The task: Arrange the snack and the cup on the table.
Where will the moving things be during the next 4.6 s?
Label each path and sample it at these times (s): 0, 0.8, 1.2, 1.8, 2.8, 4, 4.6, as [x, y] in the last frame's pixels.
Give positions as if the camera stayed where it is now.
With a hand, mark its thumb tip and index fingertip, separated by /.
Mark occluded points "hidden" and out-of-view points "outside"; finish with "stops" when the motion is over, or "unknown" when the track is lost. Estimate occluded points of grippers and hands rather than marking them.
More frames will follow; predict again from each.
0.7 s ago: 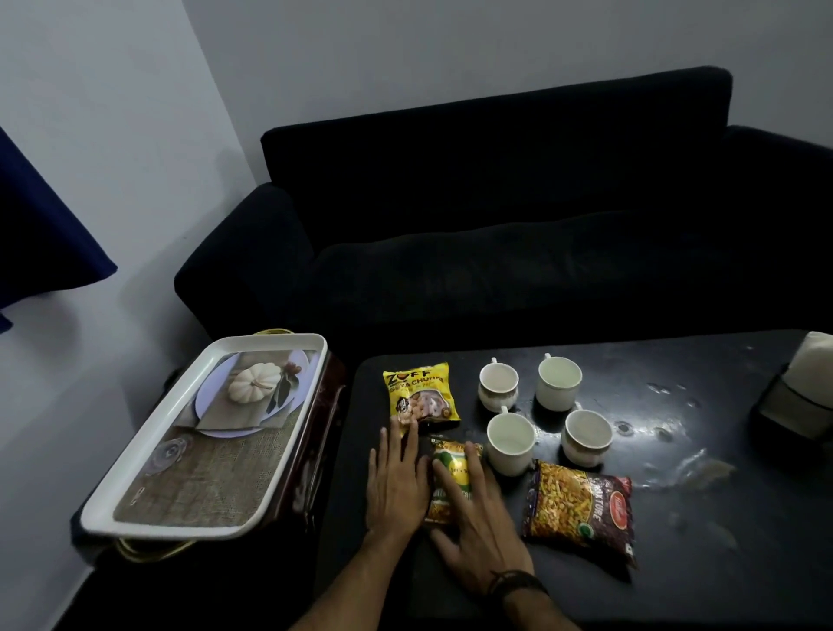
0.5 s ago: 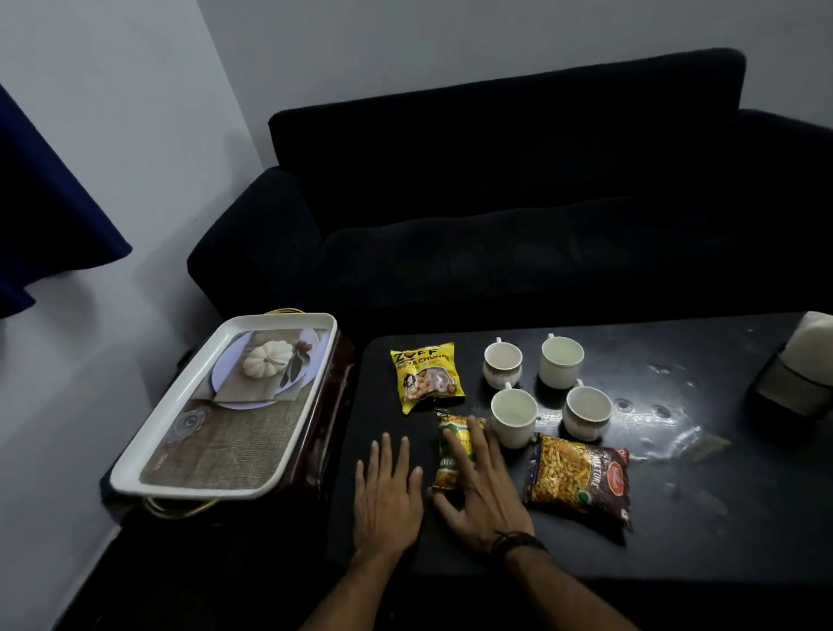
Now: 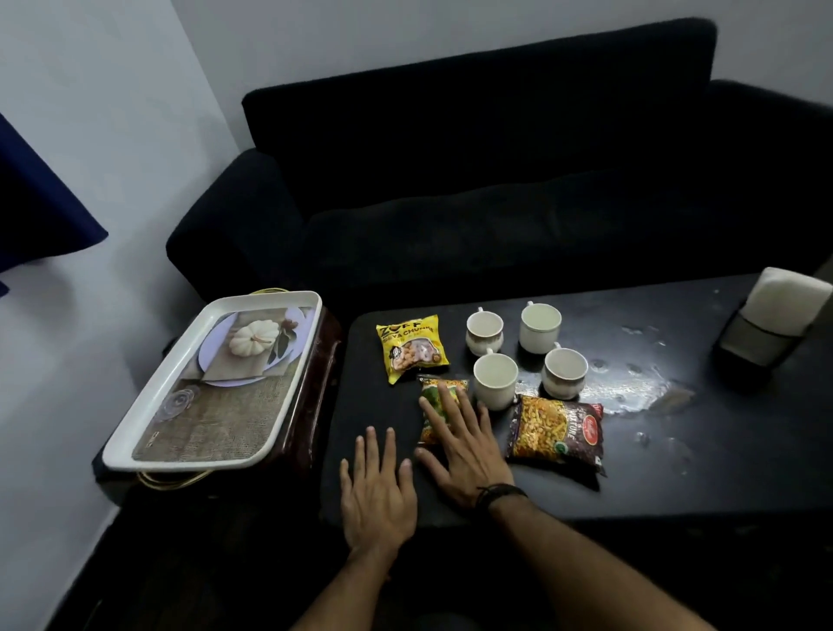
maroon and orange snack mixture packet: [557, 432] [551, 421] [398, 388] [386, 411] [373, 417] stops
left hand: [402, 459]/[385, 426] [403, 459]/[382, 427] [404, 460]/[371, 431] [410, 471]/[360, 425] [403, 464]/[376, 425] stops
right hand: [417, 450]/[425, 395] [564, 447]/[552, 398] [400, 408]/[412, 373] [370, 422]/[371, 411] [404, 429]/[404, 390] [402, 380]/[384, 341] [402, 427]/[408, 389]

